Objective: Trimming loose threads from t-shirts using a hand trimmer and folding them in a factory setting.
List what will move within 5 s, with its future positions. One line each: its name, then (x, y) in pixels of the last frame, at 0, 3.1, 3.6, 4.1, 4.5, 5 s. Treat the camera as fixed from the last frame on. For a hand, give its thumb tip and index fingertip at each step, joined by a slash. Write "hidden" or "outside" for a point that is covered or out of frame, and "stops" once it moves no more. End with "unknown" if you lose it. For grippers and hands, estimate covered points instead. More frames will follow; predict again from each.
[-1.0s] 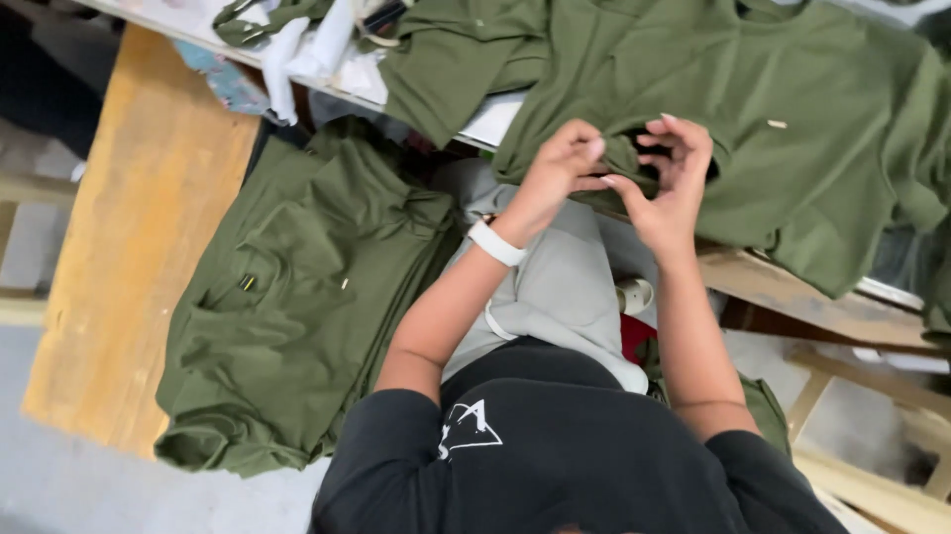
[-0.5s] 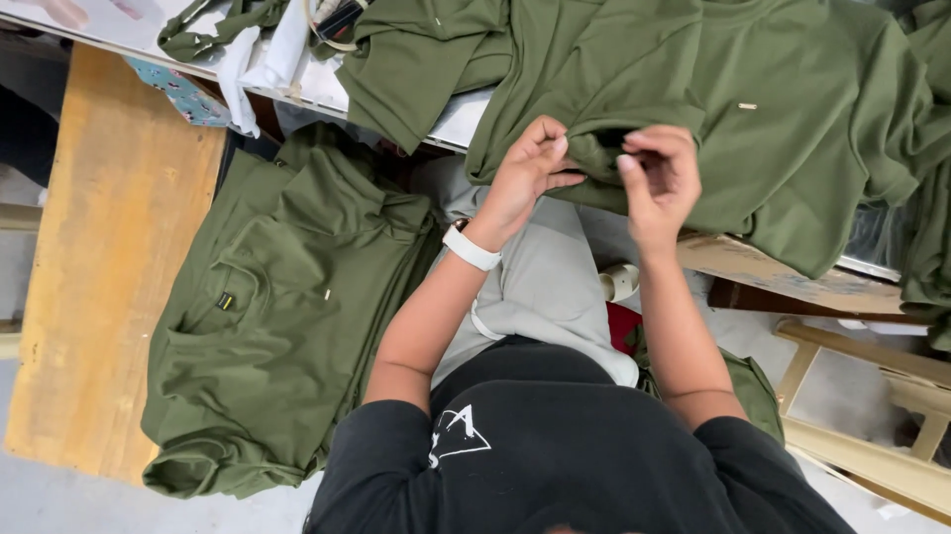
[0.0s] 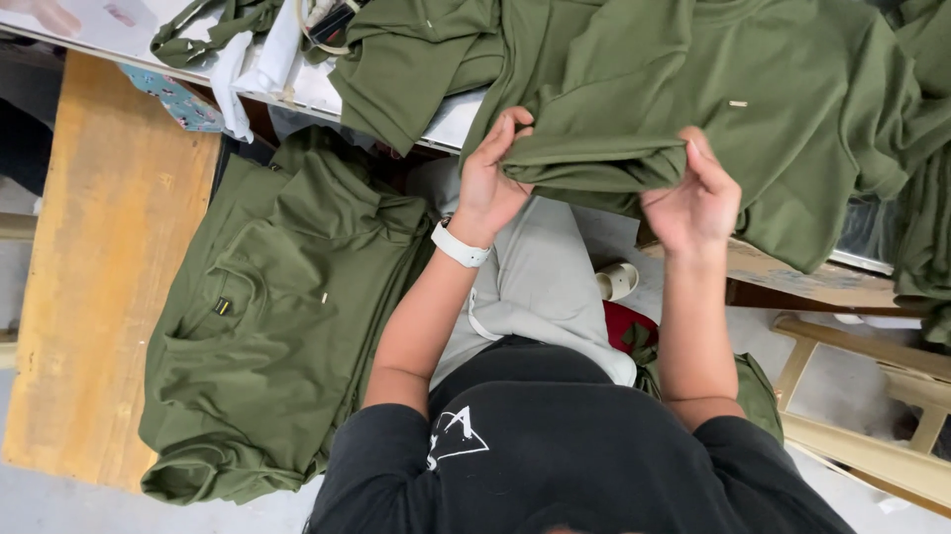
olive green t-shirt: (676, 101) (558, 78) (641, 108) (622, 110) stops
left hand: (511, 122)/(527, 123) (623, 64)/(633, 56) (571, 95)/(552, 50) (543, 78)/(524, 53) (538, 82)/(530, 61) (590, 160)/(563, 148)
right hand: (688, 149)/(679, 149) (678, 234)/(680, 171) (694, 126)/(701, 79) (612, 200)/(625, 193) (643, 200)/(633, 214) (602, 181)/(606, 178)

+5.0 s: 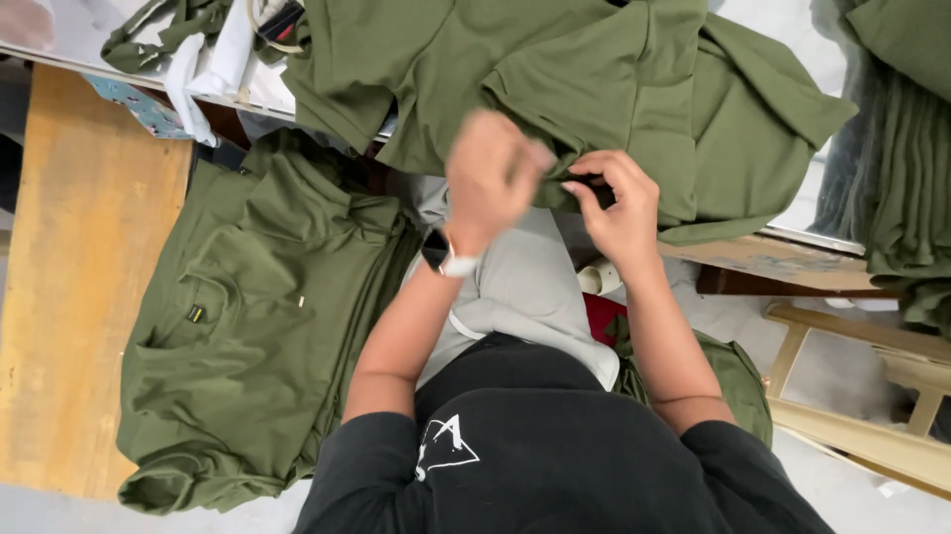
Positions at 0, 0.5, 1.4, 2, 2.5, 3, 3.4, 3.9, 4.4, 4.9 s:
black hand thread trimmer: (279, 19) (279, 19) (421, 104) (525, 166) (559, 202) (531, 166) (547, 143) (543, 132) stops
left hand: (552, 152)/(526, 141) (547, 155)/(537, 162) outside (518, 175)/(505, 147) (555, 203)/(545, 183) (548, 183)/(530, 168) (568, 161)/(547, 153) (568, 145)/(554, 146) (563, 141)/(550, 142) (575, 141)/(562, 136)
right hand: (569, 173)/(572, 170) (571, 171)/(573, 173) (573, 199)/(576, 197) (576, 214)/(580, 205) (578, 212)/(582, 203) (625, 209)/(621, 208) (641, 194)/(650, 204) (594, 164)/(599, 158) (594, 171)/(607, 170) (583, 163)/(600, 163)

